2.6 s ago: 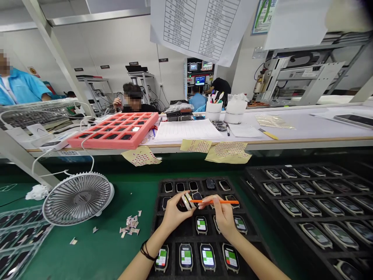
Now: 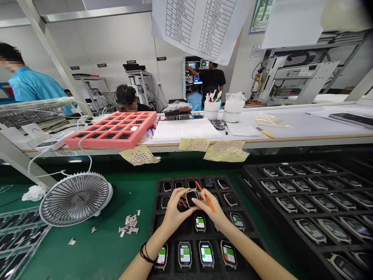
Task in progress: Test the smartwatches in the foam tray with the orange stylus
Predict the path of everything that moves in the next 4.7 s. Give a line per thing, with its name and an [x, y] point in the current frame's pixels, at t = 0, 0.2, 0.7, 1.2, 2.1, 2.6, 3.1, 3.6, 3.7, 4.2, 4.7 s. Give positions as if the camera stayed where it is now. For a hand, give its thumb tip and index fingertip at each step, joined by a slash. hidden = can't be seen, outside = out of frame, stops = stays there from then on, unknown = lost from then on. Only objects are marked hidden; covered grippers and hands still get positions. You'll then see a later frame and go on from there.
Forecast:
orange stylus: [206, 197] [207, 197] [188, 214] [224, 212] [214, 187] [213, 191] [211, 192] stops
silver smartwatch: [183, 204] [183, 204] [163, 226] [161, 222] stops
silver smartwatch: [192, 198] [192, 200] [179, 224] [181, 224] stops
silver smartwatch: [200, 222] [200, 222] [201, 223] [202, 224] [196, 203] [191, 200] [191, 201] [191, 201] [191, 201] [191, 201] [188, 199]
silver smartwatch: [217, 223] [217, 223] [217, 223] [217, 222] [207, 190] [205, 196] [203, 197] [205, 200] [205, 199] [205, 199] [202, 197]
left hand: [194, 206]/[191, 190] [194, 206]/[191, 192] [165, 232]/[168, 220] [205, 222]/[201, 219] [194, 193]/[196, 198] [190, 194]/[193, 194] [195, 200]/[193, 195] [192, 197]/[192, 194] [193, 199]/[192, 194] [190, 195]/[191, 192] [194, 201]/[190, 192]
right hand: [195, 199]/[206, 201] [197, 195]/[206, 201] [180, 216]/[189, 223] [220, 212]/[218, 214] [205, 188]/[202, 183] [205, 190]/[200, 190] [203, 194]/[199, 190] [204, 196]/[199, 191] [205, 195]/[200, 191] [205, 195]/[200, 191] [202, 200]/[198, 189]

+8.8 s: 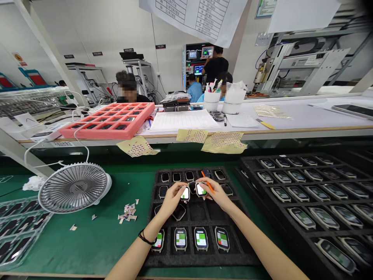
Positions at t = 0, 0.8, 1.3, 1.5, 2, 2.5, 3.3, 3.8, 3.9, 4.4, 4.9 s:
orange stylus: [207, 182] [207, 181] [206, 183] [208, 181] [206, 182] [206, 182] [207, 181] [204, 179] [202, 179] [199, 189] [198, 188]
left hand: [186, 186]/[189, 187] [186, 186]/[188, 187] [190, 190]/[188, 179] [186, 186]/[189, 182] [192, 194]/[191, 185] [191, 192]/[189, 178] [191, 191]/[191, 179] [193, 199]/[189, 180] [191, 198]/[190, 181] [191, 197]/[192, 183] [191, 199]/[194, 184]
right hand: [199, 184]/[196, 183] [198, 184]/[197, 184] [197, 189]/[196, 180] [199, 183]/[198, 181] [197, 190]/[196, 182] [198, 188]/[196, 179] [201, 182]/[198, 178] [201, 181]/[196, 179] [200, 182]/[194, 180] [190, 196]/[189, 184] [191, 192]/[188, 182]

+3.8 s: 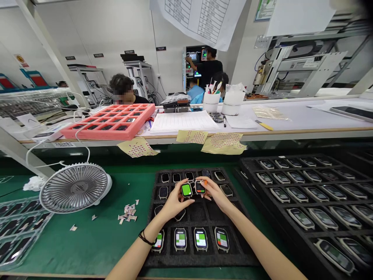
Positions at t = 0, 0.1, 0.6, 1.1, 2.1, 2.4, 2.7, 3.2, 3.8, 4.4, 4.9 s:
orange stylus: [203, 180] [202, 179] [199, 189] [198, 188] [198, 192] [208, 182] [216, 187] stops
silver smartwatch: [186, 190] [187, 191] [188, 192] [189, 193] [188, 198] [185, 195] stops
silver smartwatch: [200, 187] [199, 189] [196, 191] [196, 190] [194, 197] [193, 194] stops
left hand: [193, 199]/[189, 180] [191, 199]/[190, 182] [191, 198]/[192, 183] [191, 199]/[194, 185] [190, 202]/[196, 189] [190, 199]/[192, 185] [190, 199]/[190, 184] stops
right hand: [201, 182]/[196, 180] [200, 182]/[194, 181] [190, 197]/[189, 185] [191, 192]/[188, 182] [191, 201]/[187, 189] [199, 186]/[196, 180] [216, 181]/[205, 191] [213, 182]/[203, 193] [212, 183]/[201, 195] [217, 179]/[207, 192] [215, 181]/[205, 192]

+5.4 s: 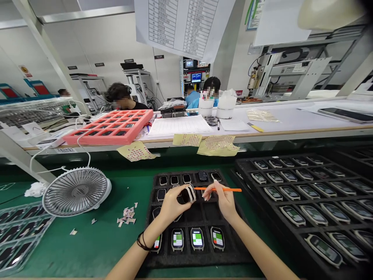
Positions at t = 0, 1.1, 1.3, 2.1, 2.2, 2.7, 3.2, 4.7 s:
orange stylus: [217, 189] [231, 198] [231, 200] [197, 181] [197, 182] [203, 181] stops
silver smartwatch: [186, 195] [196, 212] stops
silver smartwatch: [193, 193] [211, 211] stops
silver smartwatch: hidden [226, 207] [227, 208] [190, 183] [190, 185] [196, 188] stops
silver smartwatch: [156, 242] [157, 240] [157, 239] [160, 243] [158, 239] [181, 190] stops
left hand: [190, 200]/[191, 186] [163, 226]/[165, 231] [153, 242]/[157, 243] [156, 259]/[162, 235] [155, 253]/[160, 229] [185, 191]/[184, 183] [183, 191]/[183, 186] [182, 189]/[183, 186]
right hand: [217, 181]/[207, 193] [228, 199]/[222, 201] [224, 198]/[220, 202] [188, 193]/[185, 178] [189, 190]/[186, 178] [196, 181]/[192, 181] [195, 186]/[190, 180] [195, 185]/[191, 181]

